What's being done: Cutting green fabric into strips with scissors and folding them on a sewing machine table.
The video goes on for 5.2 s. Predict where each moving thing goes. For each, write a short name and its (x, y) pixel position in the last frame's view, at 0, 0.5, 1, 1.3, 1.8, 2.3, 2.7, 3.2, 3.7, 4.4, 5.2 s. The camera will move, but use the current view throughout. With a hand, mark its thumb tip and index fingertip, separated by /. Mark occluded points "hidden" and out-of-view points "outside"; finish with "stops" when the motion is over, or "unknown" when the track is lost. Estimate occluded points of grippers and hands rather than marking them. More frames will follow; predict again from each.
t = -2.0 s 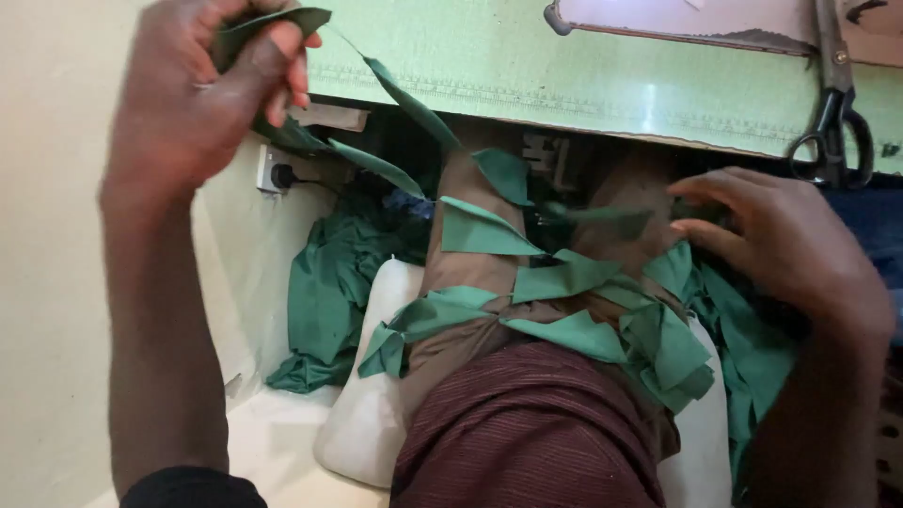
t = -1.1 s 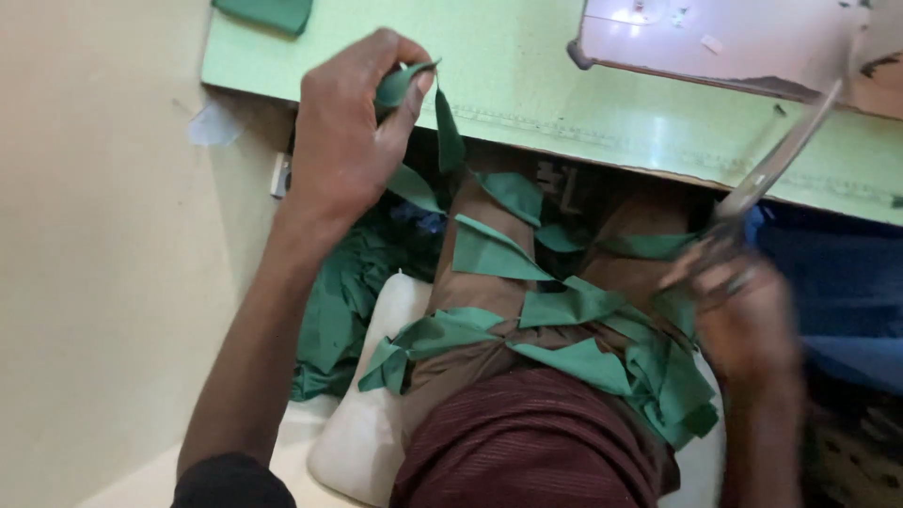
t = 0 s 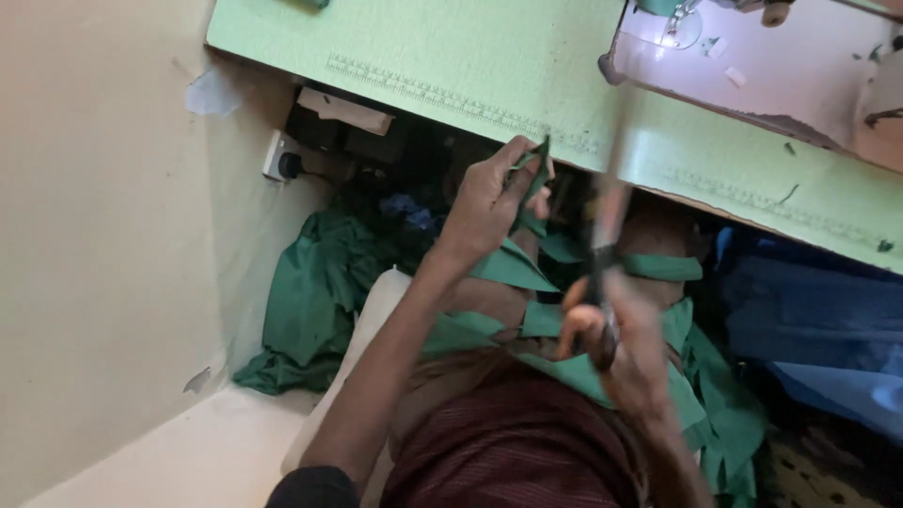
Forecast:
black-handled scissors: (605, 240) (600, 88) (573, 99) (560, 104) (510, 95) outside outside outside outside (572, 115) (537, 82)
chain of stitched green fabric pieces: (511, 265) (505, 267) (504, 211) (512, 197) (487, 180) (564, 161) (498, 209) (537, 157) (573, 211) (489, 203) (487, 188)
left hand: (539, 161)/(555, 158) (547, 215)/(562, 134) (457, 82)/(479, 103) (464, 57)/(459, 80) (448, 58)/(458, 71) (558, 10)/outside (473, 51)/(493, 74) outside (526, 98)/(570, 121) (471, 54)/(471, 68) (454, 44)/(477, 50)
right hand: (566, 310)/(557, 304) (551, 164)/(576, 151) unknown

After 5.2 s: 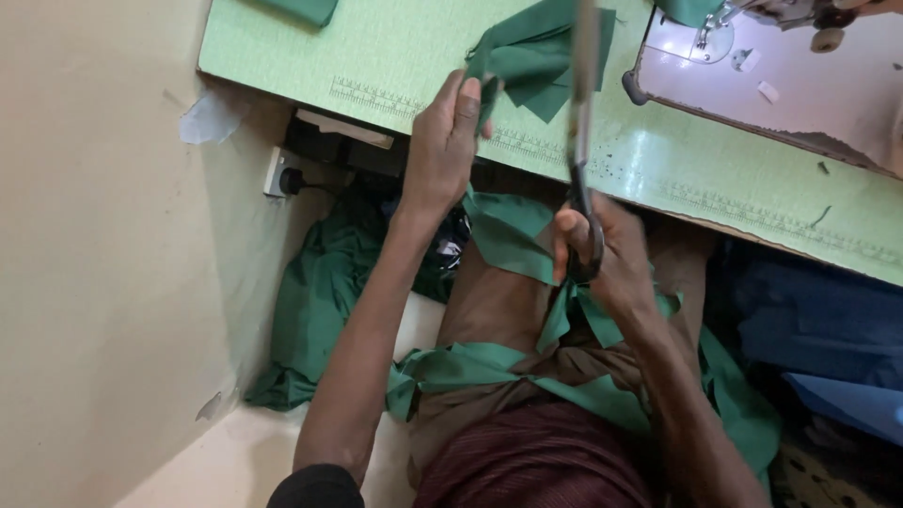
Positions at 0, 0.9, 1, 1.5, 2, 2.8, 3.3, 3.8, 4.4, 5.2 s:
black-handled scissors: (580, 155) (758, 67) (789, 35) (556, 227) (560, 172) (622, 170) (638, 197) (794, 238) outside (677, 43)
chain of stitched green fabric pieces: (511, 233) (565, 264) (500, 254) (470, 275) (466, 268) (440, 253) (505, 249) (474, 268) (494, 274) (494, 274)
folded green fabric strip: hidden hidden hidden hidden hidden hidden hidden hidden (813, 332) (545, 105)
left hand: (476, 88)/(498, 86) (531, 183)/(545, 183) (495, 153)/(508, 159) (455, 110)/(483, 133) (452, 116)/(477, 136) (450, 77)/(486, 53) (431, 66)/(485, 58) (281, 44)/(335, 84) (690, 345)/(689, 311) (510, 43)/(509, 62)
right hand: (555, 213)/(556, 237) (681, 19)/(719, 18) (763, 15)/(803, 11) (583, 290)/(558, 312) (552, 237)/(570, 257) (586, 246)/(592, 246) (578, 271)/(593, 264) (830, 341)/(820, 345) outside (637, 91)/(645, 106)

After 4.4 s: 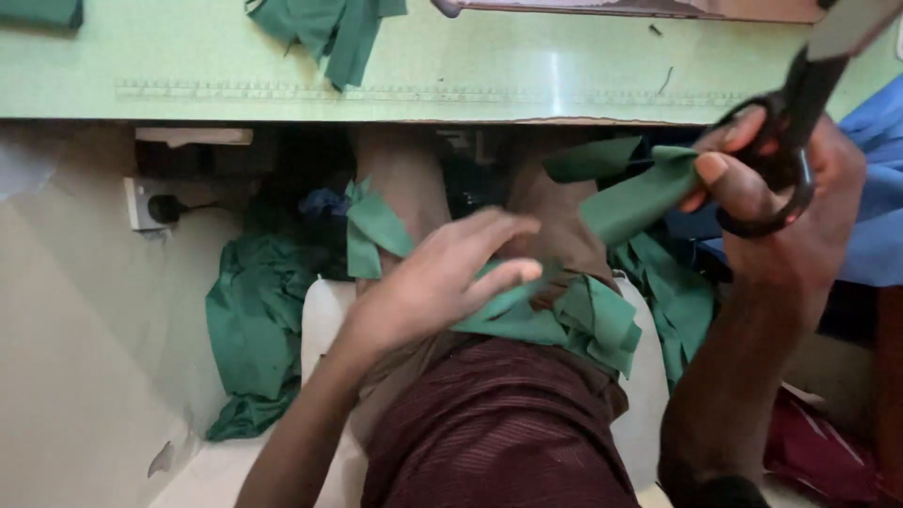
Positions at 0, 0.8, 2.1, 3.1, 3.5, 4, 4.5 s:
black-handled scissors: (804, 96) outside (708, 47) (718, 18) stops
folded green fabric strip: (638, 198) (327, 46) (336, 23) (582, 33) (619, 49) (631, 60) (631, 60)
triangular green fabric piece: hidden hidden outside outside outside (547, 109) (530, 119)
left hand: (524, 249)/(533, 215) outside/(271, 11) outside outside outside (499, 76)/(522, 105) (502, 92)/(502, 94)
right hand: (697, 155)/(715, 150) (391, 1)/(409, 15) (670, 116)/(684, 140) (556, 66)/(563, 65) (617, 63)/(642, 35) (502, 122)/(480, 85) (481, 142)/(496, 126)

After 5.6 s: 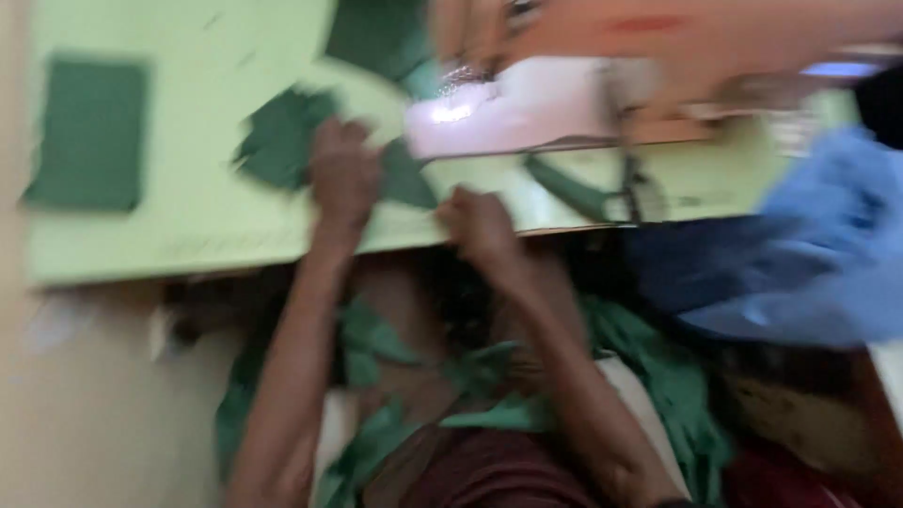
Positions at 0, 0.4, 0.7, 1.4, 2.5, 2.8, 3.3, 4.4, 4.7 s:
triangular green fabric piece: (402, 176) (406, 186) (415, 190) (389, 190) (389, 190) (389, 190) (389, 190) hidden hidden
triangular green fabric piece: hidden hidden hidden (263, 146) (452, 267) (455, 275) (433, 279) (395, 181) (397, 175)
left hand: (382, 147)/(371, 139) (424, 182)/(384, 130) (425, 178)/(389, 128) (376, 188)/(364, 159) (428, 272)/(422, 233) (446, 275)/(442, 271) (412, 252)/(412, 247) (385, 147)/(382, 147) (386, 145)/(379, 144)
right hand: (439, 213)/(451, 219) (446, 215)/(476, 233) (481, 221)/(500, 225) (539, 212)/(541, 214) (442, 239)/(442, 238) (476, 246)/(476, 231) (477, 292)/(479, 287) (444, 208)/(449, 223) (438, 209)/(451, 220)

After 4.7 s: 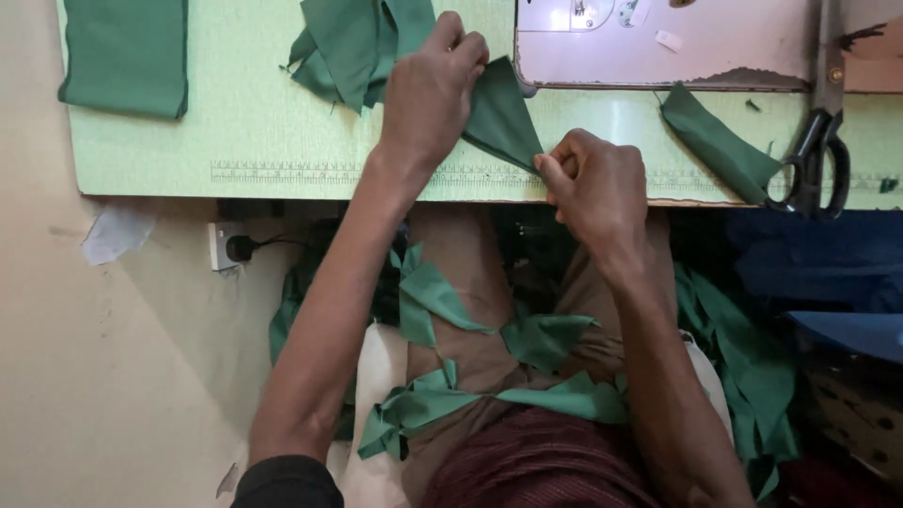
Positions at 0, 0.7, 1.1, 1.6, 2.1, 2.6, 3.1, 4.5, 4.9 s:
triangular green fabric piece: (502, 116) (503, 123) (487, 136) (487, 136) (487, 136) (487, 136) (487, 136) hidden hidden
triangular green fabric piece: hidden (323, 30) outside (527, 165) (503, 243) (492, 263) (456, 269) (517, 129) (481, 131)
left hand: (483, 61)/(474, 60) (488, 91)/(470, 30) (346, 20)/(345, 23) (491, 174)/(482, 137) (470, 191)/(482, 176) (444, 226)/(440, 205) (447, 246)/(432, 240) (529, 135)/(514, 70) (460, 94)/(439, 43)
right hand: (536, 157)/(550, 174) (565, 175)/(548, 157) (565, 178)/(553, 156) (504, 217)/(509, 179) (508, 300)/(522, 323) (523, 306)/(529, 310) (493, 294)/(497, 296) (534, 166)/(554, 178) (543, 169)/(560, 185)

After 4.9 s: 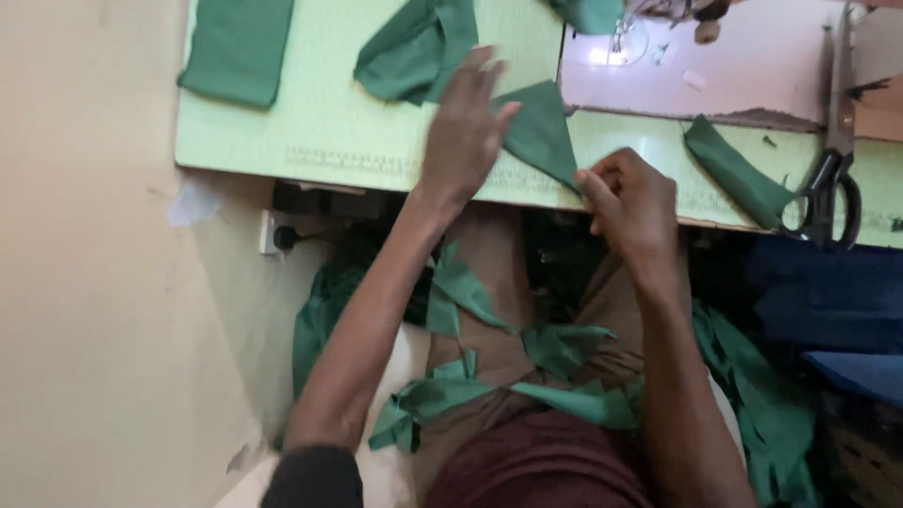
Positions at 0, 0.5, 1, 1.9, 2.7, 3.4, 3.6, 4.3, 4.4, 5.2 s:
triangular green fabric piece: (402, 49) (408, 33) (411, 16) (542, 254) (547, 214) (553, 137) (551, 140) (556, 140) (557, 145) (527, 139)
left hand: (512, 107)/(500, 64) (418, 73)/(419, 69) (380, 36)/(368, 38) (576, 252)/(560, 178) (537, 182)/(544, 180) (554, 96)/(541, 93) (553, 96)/(526, 89) (562, 130)/(549, 68) (552, 115)/(542, 58) (434, 119)/(434, 120)
right hand: (579, 176)/(593, 192) (594, 188)/(595, 200) (570, 207)/(572, 221) (551, 237)/(547, 228) (565, 246)/(567, 249) (581, 175)/(584, 195) (581, 169)/(583, 187) (590, 203)/(581, 182) (590, 205)/(581, 184) (549, 192)/(561, 154)

